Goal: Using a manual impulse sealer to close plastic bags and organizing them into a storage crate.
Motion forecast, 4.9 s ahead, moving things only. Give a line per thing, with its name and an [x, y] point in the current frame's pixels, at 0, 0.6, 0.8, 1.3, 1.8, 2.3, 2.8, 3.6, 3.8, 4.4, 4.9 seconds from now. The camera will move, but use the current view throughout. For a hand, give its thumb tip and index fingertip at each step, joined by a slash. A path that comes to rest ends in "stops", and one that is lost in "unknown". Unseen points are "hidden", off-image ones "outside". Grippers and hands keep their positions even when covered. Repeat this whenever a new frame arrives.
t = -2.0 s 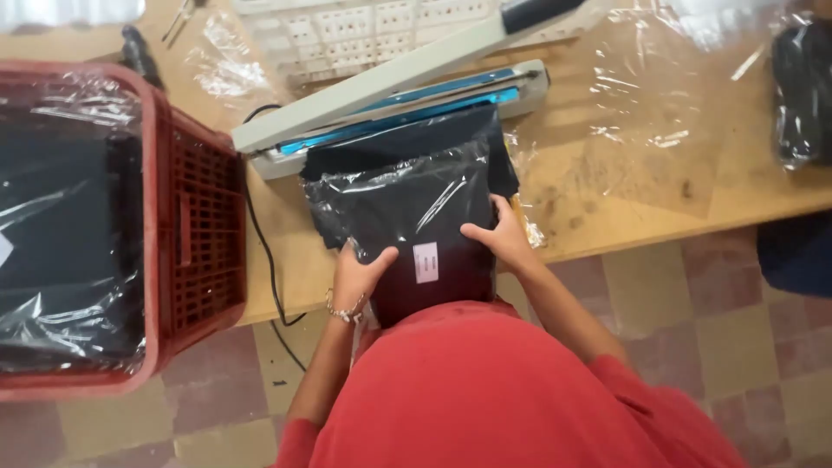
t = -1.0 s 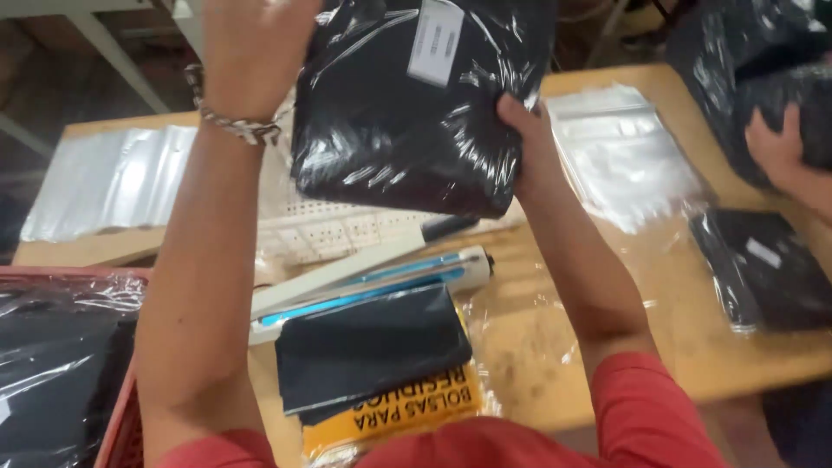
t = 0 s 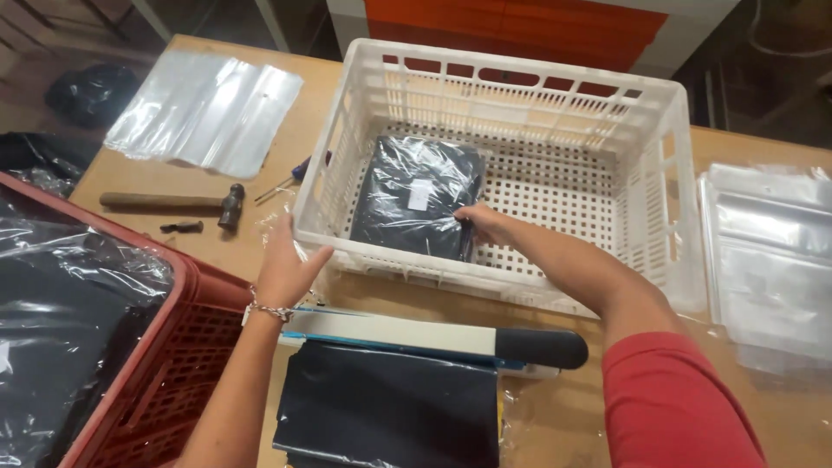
clear packet of black bags with white label: [416, 198] [398, 194] [385, 211] stops
clear packet of black bags with white label: [62, 331] [62, 331] [62, 331] [74, 353] [76, 346] [8, 357] outside [386, 467] [385, 460] [394, 457] [394, 465]
left hand: [335, 244]/[292, 211] [328, 243]/[291, 216] [324, 266]/[285, 227] outside outside outside unknown
right hand: [452, 218]/[457, 216] [429, 226]/[447, 229] [463, 216]/[468, 201] [414, 464]/[384, 434] [72, 432]/[141, 382] [40, 429]/[126, 387] outside/[49, 378] [449, 428]/[468, 400] [489, 370]/[488, 376] [485, 377]/[490, 371] [505, 381]/[504, 381]

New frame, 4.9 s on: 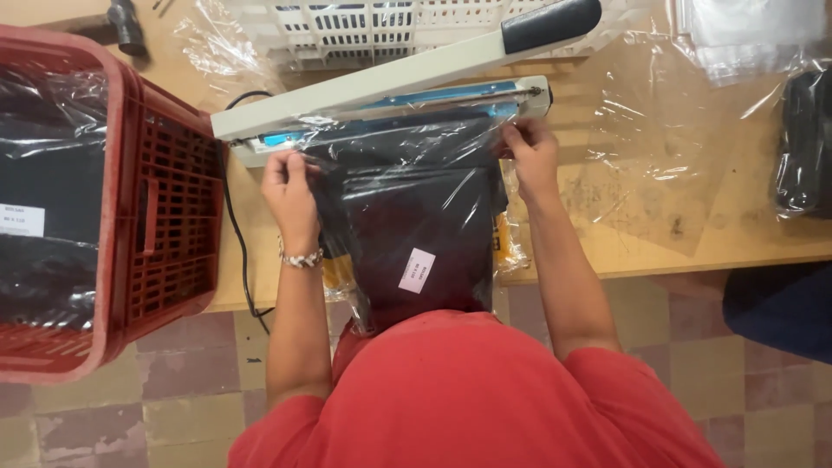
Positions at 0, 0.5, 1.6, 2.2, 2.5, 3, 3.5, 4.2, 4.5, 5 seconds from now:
clear packet of black bags with white label: [419, 234] [402, 223] [406, 213] [406, 212] [403, 212] [400, 208] [401, 211] [400, 207] stops
impulse sealer with black-handled lever: [400, 78] [400, 78] [400, 78] [400, 78] [400, 78] [384, 96] [382, 107] stops
left hand: [296, 153]/[303, 156] [291, 155]/[279, 155] [295, 152]/[280, 148] [287, 142]/[274, 145] [287, 146]/[275, 147] [281, 143]/[271, 147] [308, 165]/[297, 169] [352, 170]/[335, 174] [356, 170]/[337, 173] [359, 167]/[340, 163]
right hand: [505, 125]/[503, 125] [476, 99]/[475, 105] [473, 92]/[473, 88] [477, 87]/[487, 92] [436, 71]/[445, 72] [401, 71]/[434, 86] [399, 82]/[423, 86] [402, 84]/[426, 78] stops

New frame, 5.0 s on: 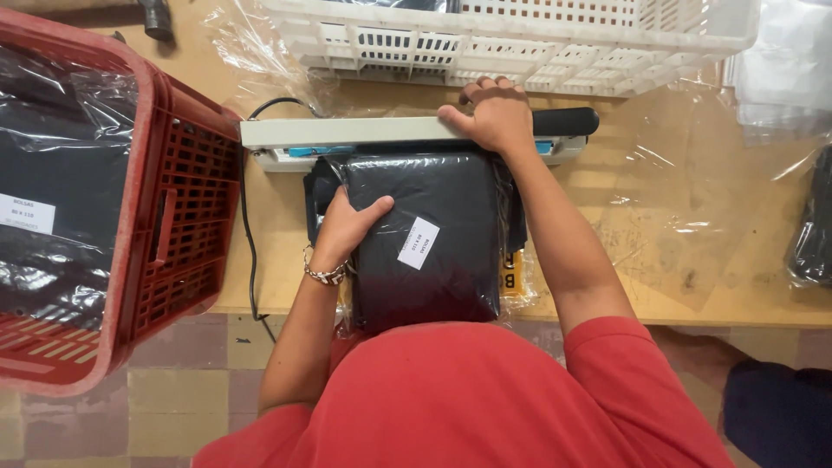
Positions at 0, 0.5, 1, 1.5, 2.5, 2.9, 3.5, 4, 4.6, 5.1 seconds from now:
clear packet of black bags with white label: [424, 238] [423, 239] [423, 238] [429, 239] [426, 251] [427, 255] [427, 260] [423, 258] [419, 259] [400, 252]
impulse sealer with black-handled lever: [416, 130] [416, 129] [416, 128] [416, 128] [417, 118] [436, 117] stops
left hand: [389, 198]/[368, 185] [386, 198]/[363, 187] [382, 198]/[353, 187] [402, 202]/[378, 181] [393, 216]/[370, 199] [392, 216]/[374, 201] [397, 218]/[362, 193] [345, 151]/[349, 159] [330, 159]/[325, 160] [359, 220]/[334, 203]
right hand: [441, 109]/[465, 105] [440, 109]/[465, 103] [440, 107]/[466, 104] [439, 108]/[462, 104] [439, 107]/[464, 93] [466, 108]/[464, 86] [491, 161]/[496, 146] [512, 150]/[521, 139] [513, 149]/[528, 129] [583, 146]/[582, 138]

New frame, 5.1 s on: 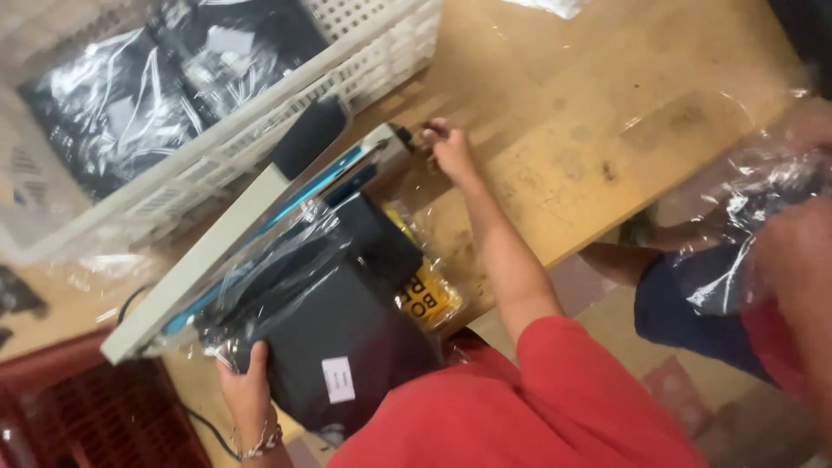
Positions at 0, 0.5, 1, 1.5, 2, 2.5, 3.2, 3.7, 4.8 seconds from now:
clear packet of black bags with white label: [325, 338] [308, 351] [325, 346] [336, 335] [341, 332] [331, 336] [333, 329] [334, 326] [285, 363]
left hand: [260, 345]/[237, 341] [246, 354]/[225, 343] [254, 347]/[238, 341] [215, 307]/[229, 303] [208, 310]/[201, 324] [213, 304]/[198, 315] [214, 312]/[209, 308] [210, 311]/[198, 319] [101, 306]/[110, 310]
right hand: [426, 130]/[422, 122] [413, 150]/[407, 128] [388, 197]/[388, 197] [332, 215]/[344, 205] [354, 148]/[358, 145] [329, 185]/[337, 194] [343, 154]/[349, 163] [345, 200]/[353, 192] [210, 210]/[227, 199]

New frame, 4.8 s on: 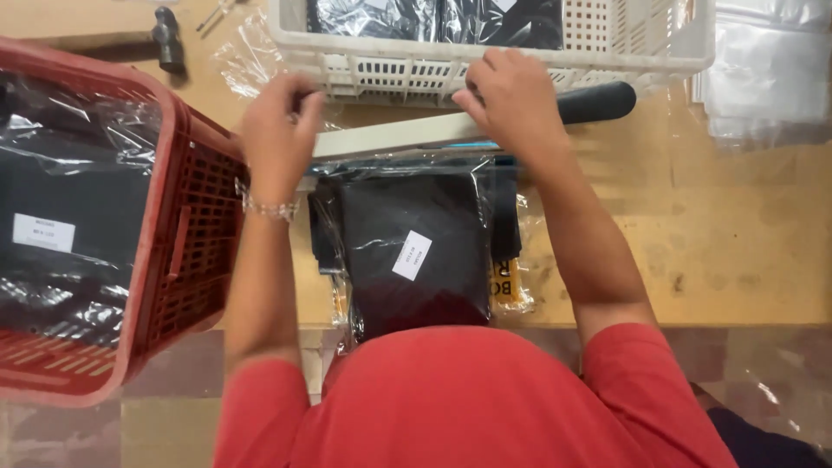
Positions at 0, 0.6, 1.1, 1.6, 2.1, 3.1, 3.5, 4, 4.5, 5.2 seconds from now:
impulse sealer with black-handled lever: [435, 130] [416, 137] [412, 142] [413, 143] [420, 140] [415, 143] stops
left hand: [313, 104]/[315, 112] [375, 129]/[374, 121] [353, 123]/[330, 109] [328, 121]/[324, 119] [325, 184]/[310, 195] [316, 177]/[325, 182] [310, 177]/[321, 181] [309, 175]/[319, 181] [309, 173]/[323, 188] [305, 175]/[318, 191]
right hand: [460, 93]/[481, 95] [447, 121]/[468, 122] [451, 128]/[465, 126] [453, 129]/[465, 123] [455, 125]/[469, 119] [446, 133]/[461, 129] stops

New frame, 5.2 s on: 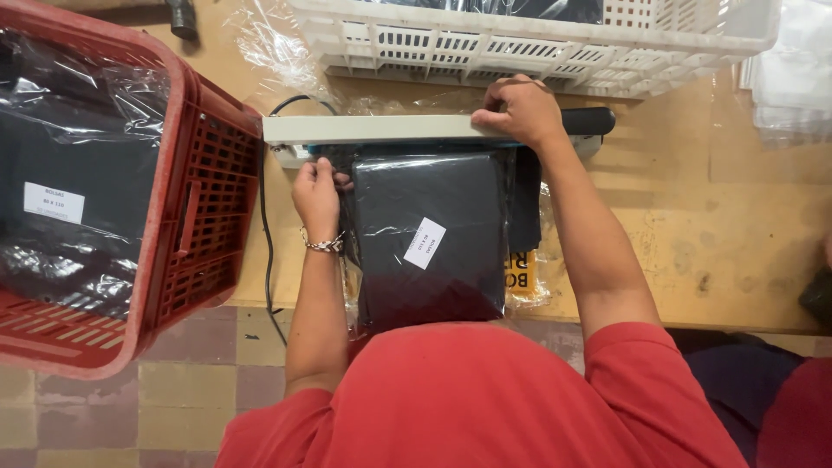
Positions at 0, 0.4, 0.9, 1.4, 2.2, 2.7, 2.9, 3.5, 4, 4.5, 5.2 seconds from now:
clear packet of black bags with white label: [430, 239] [432, 240] [436, 241] [469, 280] [436, 204] outside outside outside outside stops
clear packet of black bags with white label: [73, 199] [73, 199] [73, 199] [73, 199] [73, 199] [73, 199] [73, 199] [73, 199] [73, 199] [131, 199] outside
left hand: [321, 158]/[334, 175] [404, 198]/[375, 186] [409, 195]/[376, 180] [451, 256]/[422, 214] [344, 279]/[272, 177] unknown
right hand: [472, 116]/[490, 112] [472, 116]/[490, 114] [471, 116]/[487, 114] [469, 115]/[484, 111] [517, 253]/[517, 188] outside outside outside outside [142, 251]/[143, 223] [160, 252]/[161, 209]

